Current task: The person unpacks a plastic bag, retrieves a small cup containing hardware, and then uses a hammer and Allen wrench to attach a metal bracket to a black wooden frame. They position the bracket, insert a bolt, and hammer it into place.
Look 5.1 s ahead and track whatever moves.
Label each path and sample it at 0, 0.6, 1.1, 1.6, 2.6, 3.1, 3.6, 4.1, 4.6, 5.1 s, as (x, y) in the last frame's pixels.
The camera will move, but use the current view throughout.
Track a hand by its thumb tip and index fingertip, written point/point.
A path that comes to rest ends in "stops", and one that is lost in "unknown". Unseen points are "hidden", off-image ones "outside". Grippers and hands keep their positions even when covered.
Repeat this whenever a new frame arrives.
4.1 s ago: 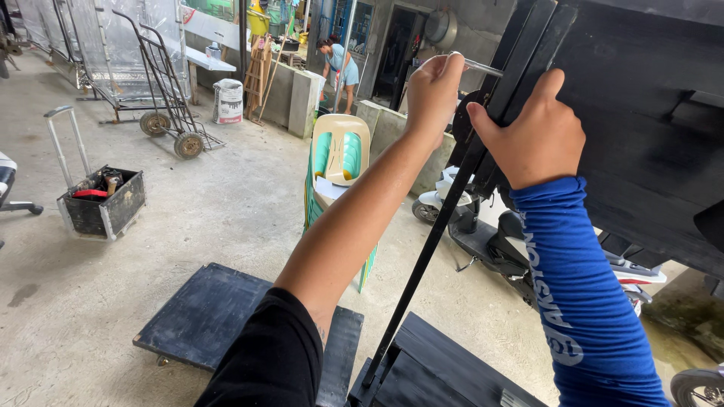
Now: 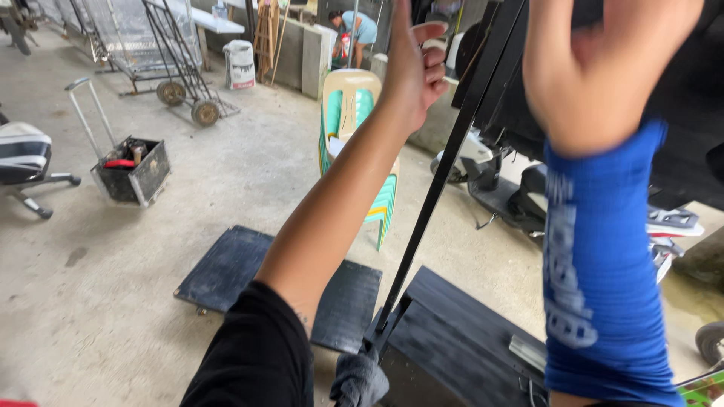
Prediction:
left hand: (404, 3)/(445, 30) (365, 278)/(411, 298) (347, 336)/(366, 354) outside unknown
right hand: outside/(535, 14) (409, 324)/(404, 311) (415, 342)/(412, 336) (414, 324)/(408, 324) outside unknown

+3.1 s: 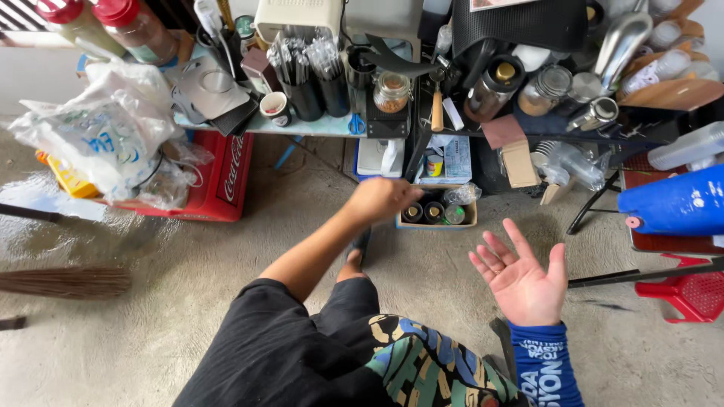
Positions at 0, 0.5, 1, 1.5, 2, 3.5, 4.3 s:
Y-shaped metal socket wrench: hidden hidden hidden (391, 20) outside outside outside
left hand: (418, 196)/(403, 196) (396, 55)/(397, 55) (395, 64)/(400, 58) (392, 31)/(395, 22) outside outside outside
right hand: (563, 242)/(502, 219) (497, 122)/(470, 120) (510, 183)/(489, 182) (511, 160)/(491, 162) (614, 265)/(590, 254) outside outside

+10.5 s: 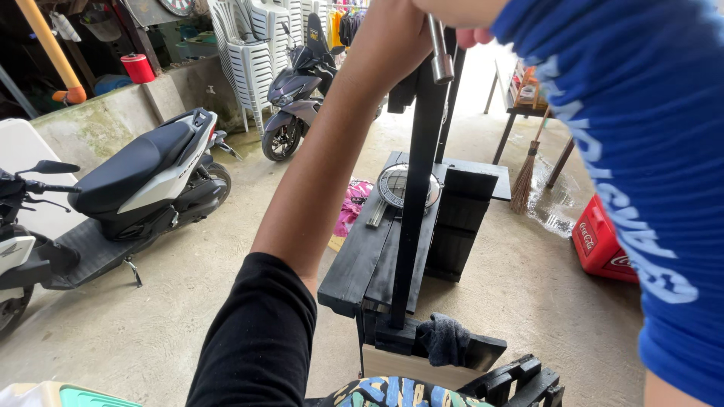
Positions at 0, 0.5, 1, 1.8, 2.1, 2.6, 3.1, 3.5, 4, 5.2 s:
Y-shaped metal socket wrench: (437, 34) (422, 23) (404, 9) (354, 22) (325, 56) (320, 287) (356, 276) (367, 365) outside hidden
right hand: (478, 33)/(483, 3) (476, 45)/(479, 11) (441, 37)/outside (408, 48)/(417, 50) (407, 49)/(415, 52) (480, 211)/(487, 195) (496, 360)/(492, 348) (431, 367)/(426, 353) outside unknown

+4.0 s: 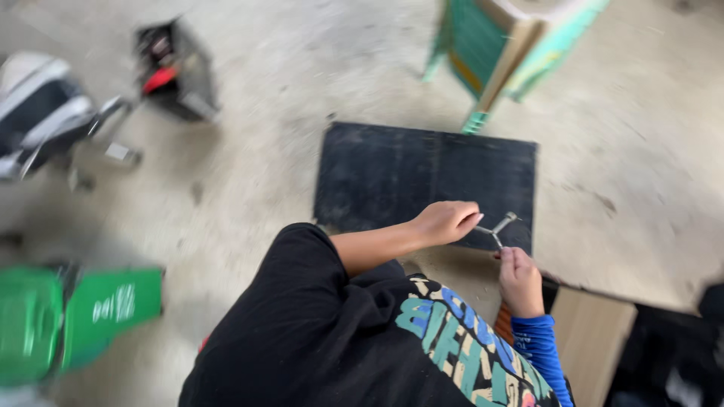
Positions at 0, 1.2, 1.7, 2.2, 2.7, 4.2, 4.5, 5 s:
Y-shaped metal socket wrench: (494, 233) (52, 189) (55, 104) (61, 82) (93, 115) (166, 57) (247, 193) (323, 303)
claw hammer with wooden handle: hidden hidden (165, 64) (165, 64) (174, 74) (248, 186) (248, 316) (252, 403)
left hand: (481, 220)/(472, 220) (111, 186)/(120, 206) (93, 121)/(109, 134) (101, 105)/(107, 114) (119, 137)/(121, 143) (209, 82)/(208, 87) (279, 203)/(276, 205) (352, 301)/(347, 295)
right hand: (508, 249)/(500, 255) (113, 160)/(114, 161) (151, 48)/(158, 45) (164, 51)/(176, 59) (175, 72)/(188, 70) (233, 189)/(237, 199) (224, 311)/(229, 320) (258, 385)/(250, 384)

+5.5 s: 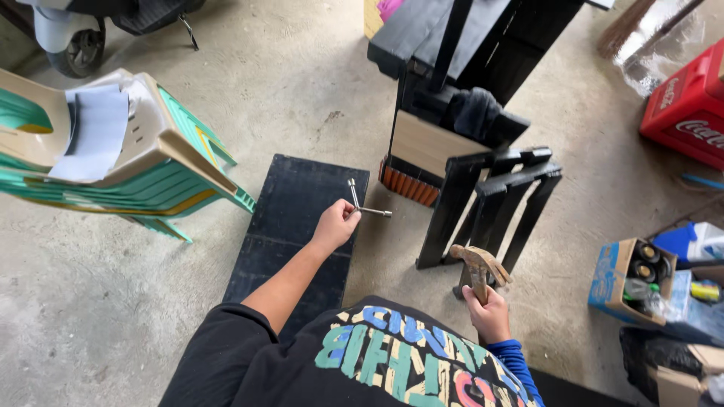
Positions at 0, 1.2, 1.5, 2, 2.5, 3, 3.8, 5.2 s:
Y-shaped metal socket wrench: (358, 208) (410, 13) (410, 13) (410, 13) (410, 13) (410, 13) (410, 13) hidden
claw hammer with wooden handle: (480, 287) (501, 176) (496, 157) (519, 91) outside outside outside outside
left hand: (360, 213)/(354, 214) (401, 42)/(394, 43) (389, 29)/(387, 43) (395, 44)/(398, 31) outside outside outside outside
right hand: (467, 289)/(469, 299) (488, 183)/(491, 191) (485, 162)/(488, 170) (504, 88)/(502, 100) outside outside outside outside

